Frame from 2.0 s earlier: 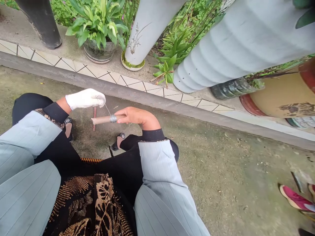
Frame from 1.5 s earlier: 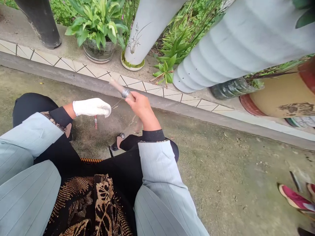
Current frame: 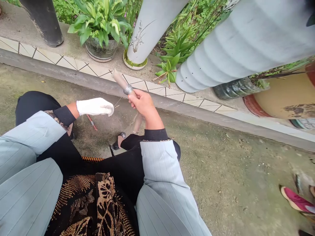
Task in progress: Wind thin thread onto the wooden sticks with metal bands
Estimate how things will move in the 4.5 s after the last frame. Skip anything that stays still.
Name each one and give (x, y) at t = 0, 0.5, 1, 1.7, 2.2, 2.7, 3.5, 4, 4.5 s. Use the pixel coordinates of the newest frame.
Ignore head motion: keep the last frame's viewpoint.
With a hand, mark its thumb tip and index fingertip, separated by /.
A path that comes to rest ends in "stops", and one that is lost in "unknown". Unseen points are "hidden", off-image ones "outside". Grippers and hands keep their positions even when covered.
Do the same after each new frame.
thick wooden stick with gray thread band: (129, 90) (132, 91) (116, 116) (116, 112) (130, 88) (121, 96) (127, 89) (123, 96) (120, 105)
thin reddish spool stick: (92, 122) (89, 119) (89, 118) (89, 124) (90, 126) (90, 128) (96, 132) (100, 133) (107, 131)
left hand: (111, 113)/(109, 116) (111, 104)/(109, 108) (109, 110)/(106, 112) (110, 116)/(106, 118) (113, 115)/(110, 120) (112, 106)/(110, 111) (115, 115)/(112, 120) (112, 101)/(110, 107) (110, 111)/(106, 114)
right hand: (126, 96)/(126, 97) (128, 98)/(124, 98) (121, 119)/(119, 118) (121, 116)/(119, 115) (127, 94)/(126, 93) (122, 103)/(118, 101) (124, 97)/(123, 96) (123, 103)/(119, 102) (123, 110)/(123, 109)

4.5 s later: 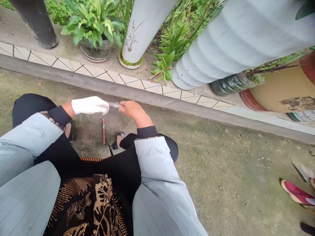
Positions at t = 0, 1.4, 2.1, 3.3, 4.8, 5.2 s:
thick wooden stick with gray thread band: (117, 106) (114, 97) (124, 90) (122, 87) (111, 112) (119, 99)
thin reddish spool stick: (104, 131) (105, 123) (109, 114) (108, 111) hidden (111, 107)
thin gray thread: hidden hidden (115, 101) (110, 95) hidden hidden
left hand: (106, 112)/(103, 115) (102, 112)/(98, 115) (109, 109)/(104, 114) (106, 106)/(104, 112) (106, 105)/(104, 108) (107, 113)/(105, 118)
right hand: (120, 110)/(120, 109) (115, 103)/(116, 102) (123, 96)/(123, 97) (121, 95)/(118, 95) (115, 115)/(111, 114) (121, 104)/(121, 104)

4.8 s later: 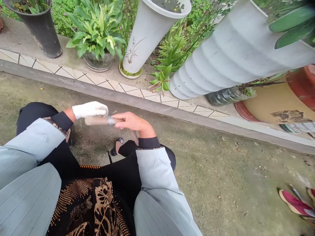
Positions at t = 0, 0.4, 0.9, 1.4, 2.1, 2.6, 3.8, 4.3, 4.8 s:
thick wooden stick with gray thread band: (112, 121) (119, 107) (128, 97) (117, 112) (115, 116) (113, 119) (130, 95) (112, 116) (128, 93)
thin reddish spool stick: hidden (112, 115) (101, 117) (89, 128) (99, 124) (92, 134) (92, 130) (98, 124) (95, 127)
thin gray thread: hidden hidden hidden hidden (117, 109) (108, 111) hidden hidden (117, 103)
left hand: (107, 114)/(105, 116) (108, 122)/(105, 126) (109, 111)/(107, 116) (105, 118)/(105, 121) (107, 119)/(106, 123) (106, 109)/(103, 113) (110, 112)/(108, 117) (105, 116)/(101, 118) (110, 116)/(108, 120)
right hand: (115, 125)/(111, 122) (121, 113)/(121, 112) (125, 104)/(122, 105) (121, 117)/(120, 116) unknown

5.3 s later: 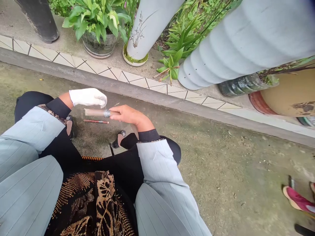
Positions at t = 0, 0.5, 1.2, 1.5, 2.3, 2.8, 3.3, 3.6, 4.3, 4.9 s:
thick wooden stick with gray thread band: (107, 113) (122, 94) (127, 90) (121, 104) (121, 98) (109, 125) (119, 104) (111, 114) (109, 126) (118, 110)
thin reddish spool stick: (96, 121) (95, 120) (91, 122) (95, 123) (98, 121) (96, 123) (94, 126) (99, 122) (89, 127) (101, 124)
thin gray thread: hidden hidden (116, 101) (113, 104) (108, 112) (104, 118) (105, 111) (105, 106) (105, 120) (112, 109)
left hand: (104, 104)/(102, 107) (108, 107)/(105, 110) (106, 112)/(104, 115) (103, 111)/(100, 114) (110, 104)/(108, 109) (105, 113)/(100, 115) (107, 114)/(104, 117) (102, 103)/(100, 106) (104, 116)/(99, 117) (106, 116)/(103, 120)
right hand: (111, 117)/(111, 117) (122, 99)/(122, 97) (125, 94)/(126, 93) (123, 110)/(121, 106) (117, 103)/(118, 94) (113, 130)/(110, 128) (118, 110)/(120, 108) (113, 121)/(107, 117) (114, 130)/(114, 129) (120, 116)/(120, 115)

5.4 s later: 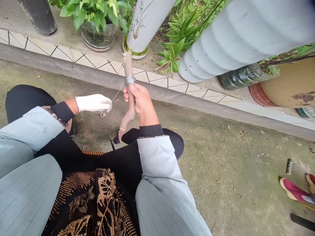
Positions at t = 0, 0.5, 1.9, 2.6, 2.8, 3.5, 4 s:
thick wooden stick with gray thread band: (130, 81) (113, 118) (120, 91) (139, 76) (124, 94) (119, 97) (126, 84)
thin reddish spool stick: (103, 115) hidden (94, 114) (103, 119) (100, 118) (95, 113) (96, 111)
thin gray thread: (119, 92) hidden (113, 96) (121, 87) (117, 101) (116, 96) (116, 92)
right hand: (124, 86)/(123, 90) (118, 122)/(114, 120) (118, 97)/(117, 94) (136, 77)/(130, 83) (122, 100)/(124, 100) (120, 103)/(120, 102) (123, 86)/(121, 87)

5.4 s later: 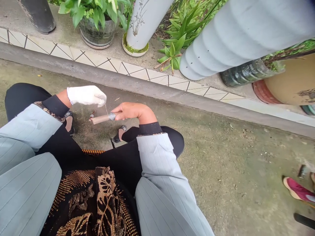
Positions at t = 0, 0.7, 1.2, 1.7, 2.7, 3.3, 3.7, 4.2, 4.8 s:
thick wooden stick with gray thread band: (112, 117) (112, 110) (124, 82) (123, 89) (125, 85) (110, 107) (127, 80) (111, 113) (118, 90)
thin reddish spool stick: hidden (102, 115) (86, 113) (89, 112) (95, 110) (97, 116) (95, 116) (94, 116) (100, 119)
thin gray thread: hidden hidden (115, 95) hidden hidden (105, 98) (117, 90) (107, 105) (115, 100)
right hand: (117, 120)/(113, 119) (116, 114)/(114, 113) (120, 88)/(120, 90) (121, 95)/(116, 94) (122, 90)/(117, 89) (114, 112)/(108, 109) (125, 83)/(122, 86) (116, 116)/(112, 115) (115, 96)/(115, 93)

